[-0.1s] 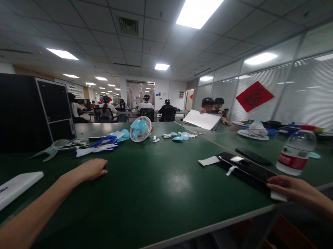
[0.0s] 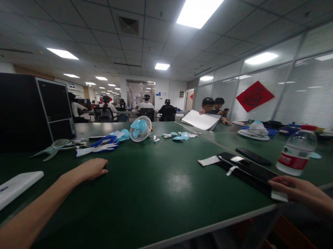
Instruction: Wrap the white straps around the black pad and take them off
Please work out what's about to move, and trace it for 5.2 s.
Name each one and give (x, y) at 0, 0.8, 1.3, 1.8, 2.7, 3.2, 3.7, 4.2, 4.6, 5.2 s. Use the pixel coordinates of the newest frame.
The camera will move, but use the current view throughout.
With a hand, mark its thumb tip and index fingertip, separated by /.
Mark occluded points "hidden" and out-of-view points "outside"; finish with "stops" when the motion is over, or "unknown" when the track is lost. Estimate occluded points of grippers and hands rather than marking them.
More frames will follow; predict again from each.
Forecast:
black rectangular pad: (246, 172) (246, 172) (246, 172) (246, 172) (217, 159) (144, 178) (144, 177) (144, 177) (144, 177) (144, 174)
white joined ribbon straps: (236, 167) (238, 164) (213, 125) (205, 145) (203, 146) (202, 147) (202, 147) (203, 145) (204, 145) (170, 129)
left hand: (106, 172)/(105, 170) (106, 171)/(105, 170) (106, 171)/(105, 169) (106, 171)/(105, 169) (107, 171)/(105, 170) (124, 168)/(123, 158) (127, 176)/(126, 163) (128, 175)/(126, 162) (128, 174)/(126, 163) (125, 153)/(125, 149)
right hand: (269, 180)/(270, 184) (281, 170)/(281, 168) (234, 129)/(231, 127) (209, 151)/(207, 149) (214, 147)/(214, 146) (143, 166)/(142, 164) (179, 152)/(182, 148) (195, 155)/(196, 154) (200, 152)/(201, 151) (193, 135)/(193, 138)

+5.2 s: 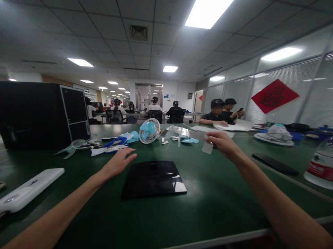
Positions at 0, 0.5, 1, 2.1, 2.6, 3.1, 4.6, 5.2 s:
white joined ribbon straps: (182, 132) (155, 154) (153, 181) stops
left hand: (136, 155)/(136, 150) (141, 152)/(139, 162) (139, 182)/(132, 187) (139, 184)/(151, 181) (139, 185)/(154, 184) (140, 184)/(152, 186) (134, 185)/(136, 186) (132, 186)/(133, 186)
right hand: (204, 139)/(205, 141) (181, 157)/(183, 160) (179, 179)/(182, 181) (176, 181)/(176, 178) (160, 186)/(151, 186) (162, 198)/(150, 197) (180, 183)/(176, 186) (181, 183)/(181, 183)

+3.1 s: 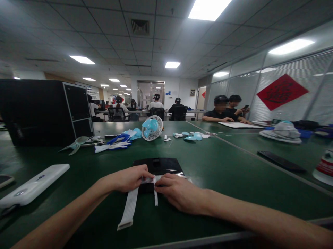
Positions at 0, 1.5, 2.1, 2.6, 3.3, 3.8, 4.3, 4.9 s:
black rectangular pad: (158, 172) (158, 172) (158, 172) (158, 172) (157, 174) (178, 160) (263, 172) (268, 178)
white joined ribbon straps: (155, 179) (155, 179) (155, 179) (155, 178) (155, 178) (170, 158) (247, 167) (251, 171)
left hand: (144, 181)/(156, 183) (138, 182)/(140, 182) (136, 182)/(137, 182) (122, 166)/(122, 166) stops
right hand: (166, 195)/(154, 194) (184, 180)/(180, 183) (185, 180)/(184, 180) (174, 165)/(171, 163) (157, 164)/(155, 161) (178, 149)/(177, 149) (260, 160)/(260, 161) (293, 183)/(312, 194)

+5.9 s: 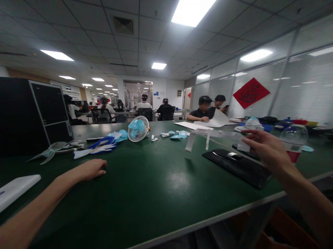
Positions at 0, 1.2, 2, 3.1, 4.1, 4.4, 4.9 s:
black rectangular pad: (237, 166) (237, 165) (190, 161) (145, 175) (142, 173) stops
white joined ribbon straps: (209, 134) (193, 144) (193, 144) (193, 144) (194, 143) (193, 132) (138, 144)
left hand: (104, 172)/(106, 170) (105, 173)/(105, 170) (105, 172)/(105, 170) (126, 174)/(126, 162) (125, 172)/(124, 161) (124, 172)/(124, 161) (115, 140)/(122, 145)
right hand: (242, 138)/(241, 132) (235, 154)/(238, 156) (187, 148)/(186, 147) (182, 152)/(185, 148) (194, 150)/(195, 149) (204, 132)/(205, 133) (168, 148)/(168, 149)

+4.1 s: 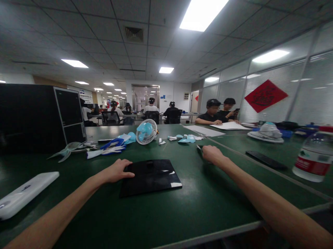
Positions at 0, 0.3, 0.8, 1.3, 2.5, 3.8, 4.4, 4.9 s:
white joined ribbon straps: (204, 148) (204, 138) (152, 149) (149, 166) (148, 179) stops
left hand: (134, 174)/(133, 164) (134, 175)/(133, 163) (127, 142)/(132, 147) (137, 167)/(132, 174) (137, 181)/(142, 178) (138, 181)/(149, 181) stops
right hand: (204, 155)/(204, 155) (214, 138)/(215, 138) (177, 153)/(177, 153) (174, 165)/(176, 166) (170, 176)/(170, 174) (161, 192)/(148, 193) (157, 195)/(146, 193) (153, 188)/(146, 184)

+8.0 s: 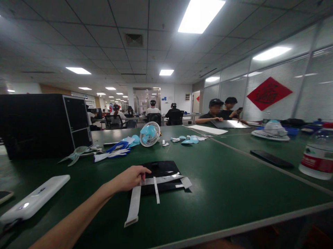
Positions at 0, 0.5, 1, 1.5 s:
left hand: (142, 177)/(150, 173) (142, 175)/(151, 172) (137, 166)/(141, 165) (130, 166)/(132, 163)

